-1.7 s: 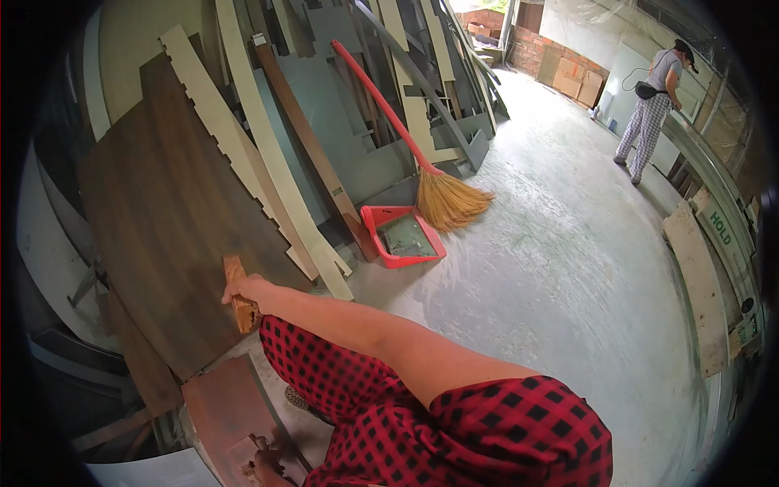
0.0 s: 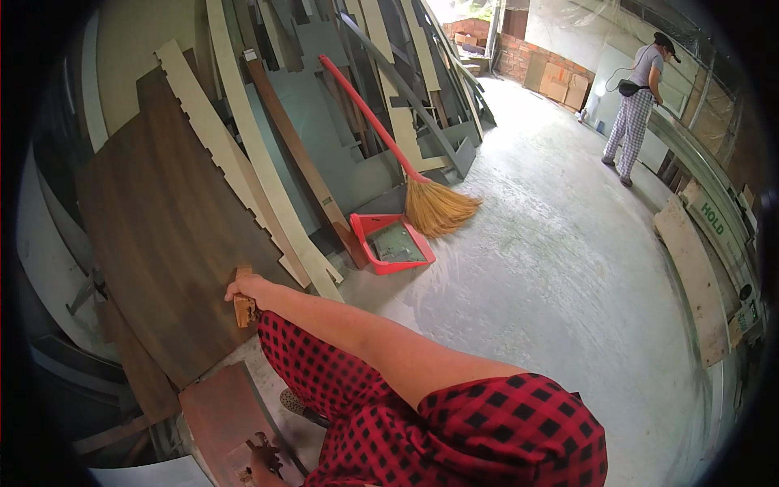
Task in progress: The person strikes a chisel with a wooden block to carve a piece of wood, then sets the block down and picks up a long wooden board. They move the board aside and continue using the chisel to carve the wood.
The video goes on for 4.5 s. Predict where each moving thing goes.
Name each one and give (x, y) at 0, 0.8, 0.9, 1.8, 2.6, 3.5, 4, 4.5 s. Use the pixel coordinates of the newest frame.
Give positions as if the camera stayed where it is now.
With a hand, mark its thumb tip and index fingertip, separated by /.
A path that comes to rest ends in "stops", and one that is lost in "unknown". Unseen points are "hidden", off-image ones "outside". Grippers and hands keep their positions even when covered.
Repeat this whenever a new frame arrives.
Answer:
light wooden block: (243, 297) (248, 294) (248, 294) (251, 291) (252, 289) (253, 288) (253, 289) (212, 308)
dark metal chisel tool: (264, 449) (264, 450) (264, 451) (265, 451) (266, 450) (264, 449) (264, 447) (241, 431)
left hand: (279, 449)/(274, 452) (278, 449)/(273, 454) (277, 449)/(273, 455) (273, 448)/(264, 447) (269, 444)/(263, 445) (258, 442)/(255, 445) (256, 441)/(254, 445) (227, 418)/(233, 420)
right hand: (226, 298)/(233, 293) (229, 294)/(234, 288) (229, 293)/(235, 289) (233, 287)/(240, 282) (234, 286)/(241, 283) (235, 285)/(242, 283) (235, 287)/(242, 283) (230, 343)/(227, 313)

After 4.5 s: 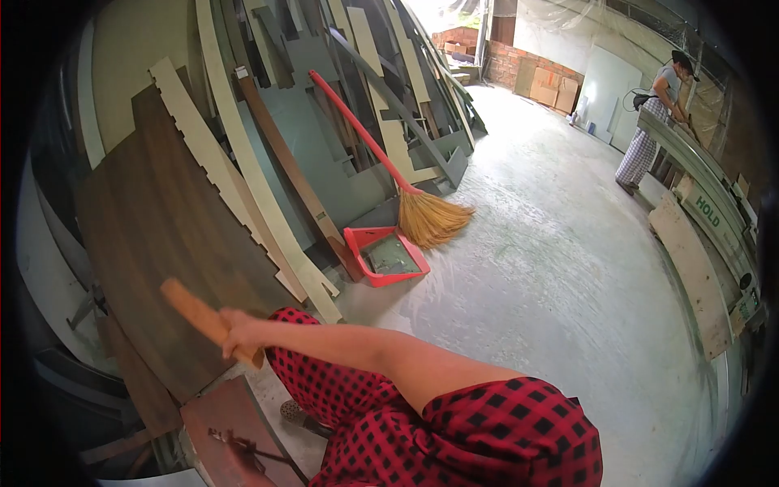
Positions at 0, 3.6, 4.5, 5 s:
light wooden block: (211, 323) (263, 445) stops
dark metal chisel tool: (242, 443) (257, 455) stops
left hand: (229, 431)/(234, 433) (238, 444)/(249, 439) (220, 415)/(230, 413) (243, 445)/(250, 441)
right hand: (228, 356)/(226, 328) outside outside/(252, 468) outside/(261, 485)

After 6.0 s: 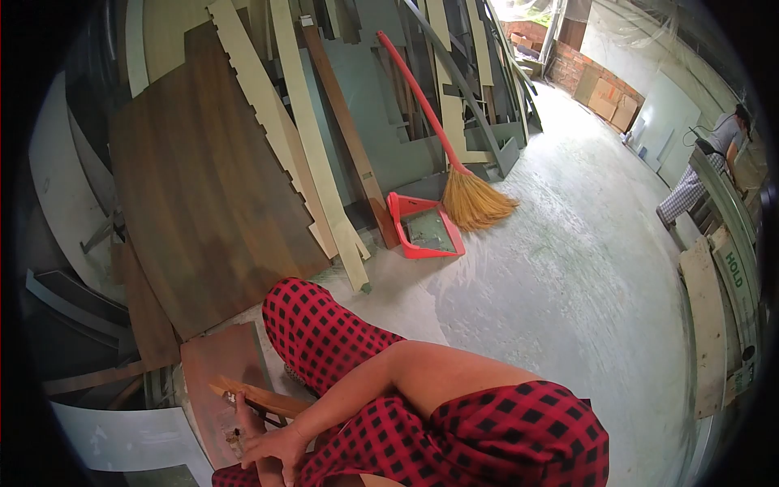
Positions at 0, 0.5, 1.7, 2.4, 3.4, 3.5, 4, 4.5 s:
light wooden block: (262, 396) (253, 392) (253, 385) (253, 386) (252, 386) (252, 385) (248, 384) (258, 369)
left hand: (239, 391)/(246, 391) (230, 387)/(236, 382) (223, 377)/(229, 372) (225, 377)/(231, 373) unknown
right hand: (297, 481)/(248, 465) (281, 414)/(243, 384) (287, 415)/(272, 384) (288, 415)/(273, 385) (290, 413)/(274, 385) (290, 412)/(273, 384) (288, 413)/(272, 383) (277, 399)/(271, 384)

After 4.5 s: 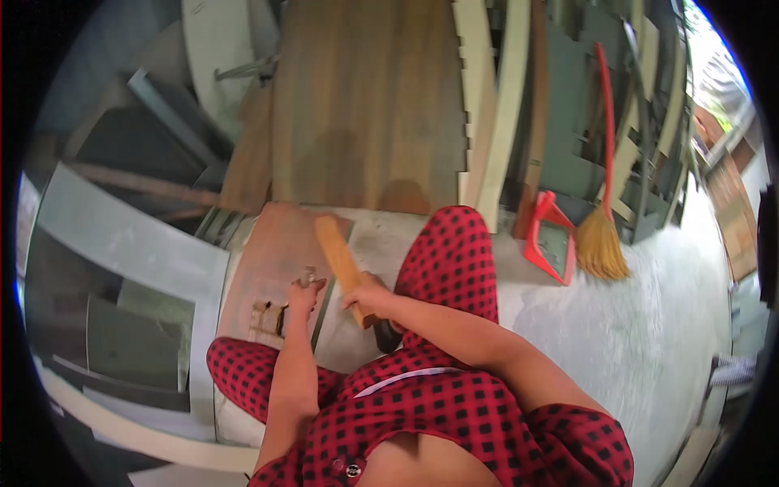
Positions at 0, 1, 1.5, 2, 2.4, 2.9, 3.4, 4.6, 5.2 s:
light wooden block: (343, 268) (332, 278) (308, 270) (309, 266) (311, 263) (312, 260) (324, 261) (340, 267) (340, 269)
dark metal chisel tool: (310, 285) (317, 292) (290, 276) (292, 274) (293, 272) (295, 270) (309, 274) (317, 276) (317, 276)
left hand: (323, 283)/(315, 287) (314, 265)/(316, 273) (280, 249)/(293, 241) unknown
right hand: (343, 304)/(345, 288) (338, 315)/(342, 293) (326, 297)/(331, 255) outside outside/(263, 368) (342, 318)/(346, 277) (361, 314)/(359, 277) (357, 313)/(355, 282) (354, 312)/(353, 282)

